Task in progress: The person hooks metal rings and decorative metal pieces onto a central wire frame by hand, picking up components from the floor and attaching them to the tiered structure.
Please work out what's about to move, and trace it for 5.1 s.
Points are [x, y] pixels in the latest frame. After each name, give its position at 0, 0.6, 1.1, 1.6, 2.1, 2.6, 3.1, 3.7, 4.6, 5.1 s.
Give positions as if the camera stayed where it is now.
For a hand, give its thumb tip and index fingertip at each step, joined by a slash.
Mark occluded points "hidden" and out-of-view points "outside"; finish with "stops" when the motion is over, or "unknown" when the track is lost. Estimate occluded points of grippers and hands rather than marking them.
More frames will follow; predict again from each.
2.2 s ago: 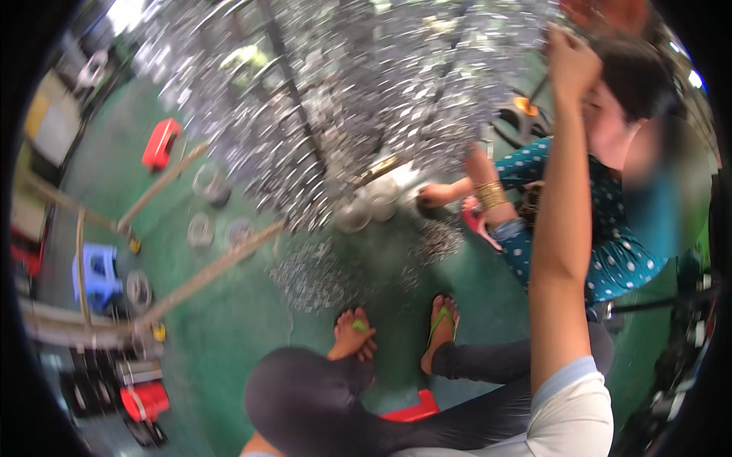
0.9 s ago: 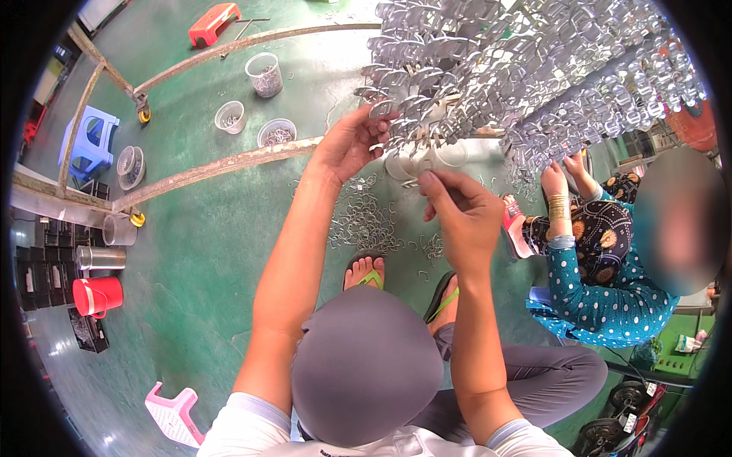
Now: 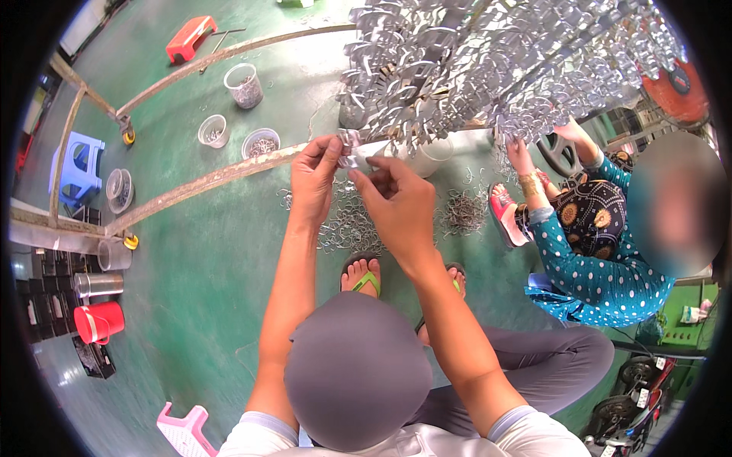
round hanging rack of silver buckles: [429, 69] outside outside outside outside outside [429, 64] [427, 69] [415, 72] outside
silver metal buckle: hidden hidden [627, 60] [637, 60] [645, 123] [436, 176] [372, 182] [365, 171] [329, 120] hidden
left hand: [334, 142]/[342, 139] [318, 143]/[324, 135] [360, 291]/[361, 267] [362, 294]/[363, 269] [362, 300]/[362, 271] [324, 119]/[337, 120] [350, 97]/[364, 102] [352, 107]/[368, 107] [314, 122]/[327, 114] [295, 154]/[314, 146]
right hand: [361, 174]/[366, 170] [555, 155]/[551, 159] [630, 63]/[627, 67] [642, 64]/[639, 64] [643, 122]/[637, 121] [449, 174]/[447, 169] [381, 176]/[382, 173] [374, 167]/[376, 165] [354, 188]/[362, 180] [571, 152]/[569, 151]

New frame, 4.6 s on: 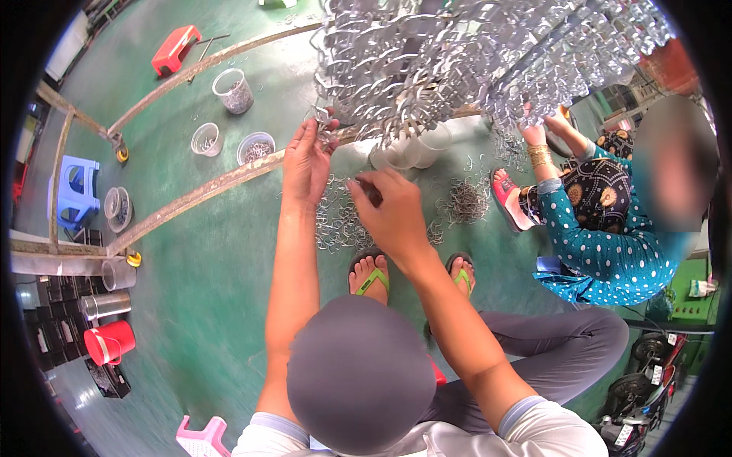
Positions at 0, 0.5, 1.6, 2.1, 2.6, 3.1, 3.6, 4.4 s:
round hanging rack of silver buckles: [406, 63] outside outside outside outside [409, 38] [402, 53] [386, 65]
silver metal buckle: hidden hidden [624, 14] [645, 33] [592, 134] [402, 180] [358, 190] [328, 130]
left hand: [308, 123]/[320, 114] [292, 158]/[310, 148] [344, 284]/[339, 283] [355, 284]/[351, 282] [358, 244]/[364, 249] [340, 85]/[349, 98] [338, 87]/[351, 89] [323, 136]/[330, 128]
right hand: [354, 186]/[361, 178] [571, 132]/[568, 132] [620, 14]/[619, 19] [657, 45]/[654, 44] [610, 136]/[600, 129] [422, 172]/[418, 170] [374, 183]/[370, 181] [331, 142]/[331, 144]

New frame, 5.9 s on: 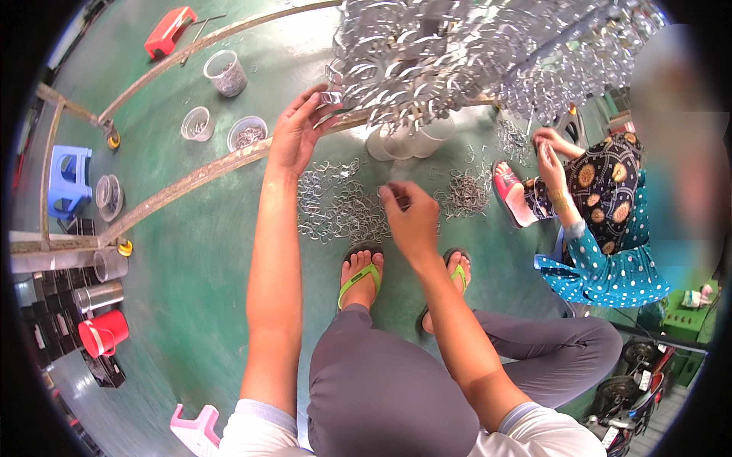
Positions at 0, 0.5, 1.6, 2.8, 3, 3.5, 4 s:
round hanging rack of silver buckles: [417, 57] [425, 47] [381, 48] [390, 52] [392, 60] [398, 60] [394, 51]
small wire hook: hidden hidden hidden hidden [388, 198] [416, 137] [411, 134]
left hand: [313, 97]/[326, 89] [381, 137]/[376, 139] [400, 106]/[394, 97] [413, 126]/[404, 118] stops
right hand: [383, 190]/[390, 186] [404, 129]/[407, 128] [419, 219]/[424, 215] [379, 207]/[381, 205] [390, 201]/[393, 198] [419, 152]/[425, 140] [415, 146]/[419, 134]

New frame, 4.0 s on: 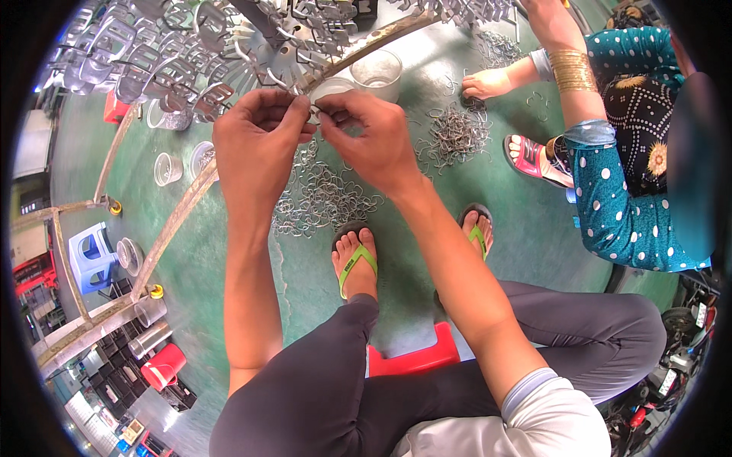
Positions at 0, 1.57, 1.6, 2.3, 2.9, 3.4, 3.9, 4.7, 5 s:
round hanging rack of silver buckles: [217, 46] [273, 34] [272, 34] [295, 32] [283, 45] [280, 44] [285, 32] [265, 55] [254, 69]
small wire hook: [313, 110] [324, 87] [325, 85] hidden hidden hidden hidden hidden hidden
left hand: [305, 98]/[298, 102] [342, 105]/[341, 107] [343, 104]/[342, 106] [305, 104]/[314, 89] [299, 105]/[317, 98] [306, 107]/[319, 95] [299, 103]/[319, 96] [295, 149]/[304, 148] [302, 135]/[293, 123]
right hand: [328, 119]/[329, 103] [331, 89]/[340, 83] [332, 87]/[341, 82] [333, 82]/[345, 79] [327, 94]/[338, 90] [328, 91]/[341, 88] [326, 103]/[344, 99] [305, 128]/[321, 130] [310, 139]/[326, 136]

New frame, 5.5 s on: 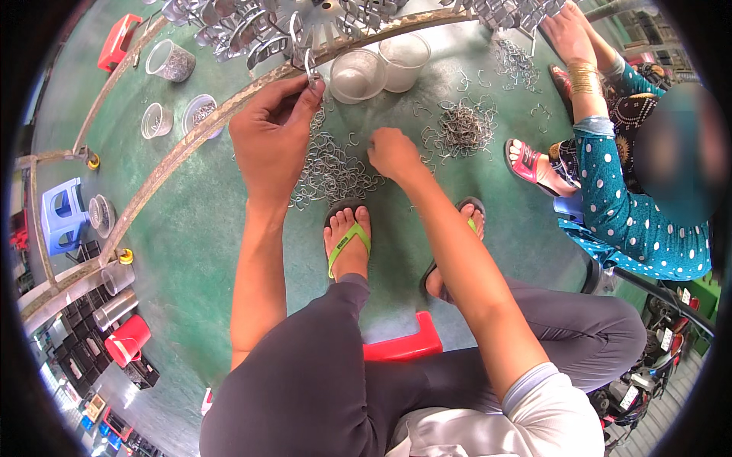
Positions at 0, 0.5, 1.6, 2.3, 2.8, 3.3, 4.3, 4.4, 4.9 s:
round hanging rack of silver buckles: [286, 23] [303, 15] outside outside [332, 8] [330, 26] [300, 16] [306, 15] [297, 9]
small wire hook: hidden [358, 135] [362, 81] [366, 61] [368, 87] [373, 121] hidden hidden hidden
small wire hook: hidden hidden hidden hidden hidden hidden hidden [368, 162] [381, 124]
left hand: [318, 89]/[312, 82] [327, 98]/[322, 89] [354, 98]/[354, 86] [364, 73]/[363, 70] [363, 101]/[362, 94] [382, 140]/[376, 103] [350, 127]/[344, 91] [351, 128]/[347, 93] [339, 136]/[334, 96]
right hand: [370, 148]/[374, 143] [363, 154]/[364, 153] [370, 88]/[370, 78] [370, 71]/[378, 58] [376, 98]/[377, 85] [379, 137]/[384, 123] [380, 157]/[382, 152] [374, 163]/[375, 158] [385, 136]/[391, 123]

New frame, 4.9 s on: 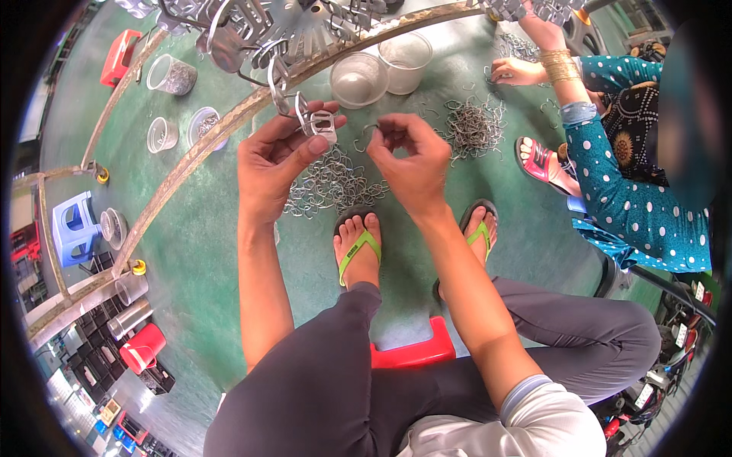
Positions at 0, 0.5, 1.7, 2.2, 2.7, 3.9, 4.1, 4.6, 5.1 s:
round hanging rack of silver buckles: [274, 25] [287, 30] outside [316, 1] outside outside outside outside outside
small wire hook: [371, 129] [345, 133] [359, 73] [358, 66] [372, 90] [356, 149] [360, 140] [398, 118] [405, 121]
left hand: [324, 143]/[319, 105] [338, 148]/[333, 111] [335, 81]/[338, 79] [320, 69]/[331, 62] [337, 95]/[352, 86] [249, 155]/[254, 134] [215, 135]/[226, 111] [350, 194]/[340, 192] [367, 197]/[360, 195]
right hand: [375, 140]/[381, 128] [358, 146]/[357, 129] [360, 85]/[375, 80] [359, 74]/[373, 76] [369, 101]/[382, 100] [356, 163]/[365, 153] [365, 150]/[373, 141] [423, 134]/[431, 126] [413, 137]/[418, 127]

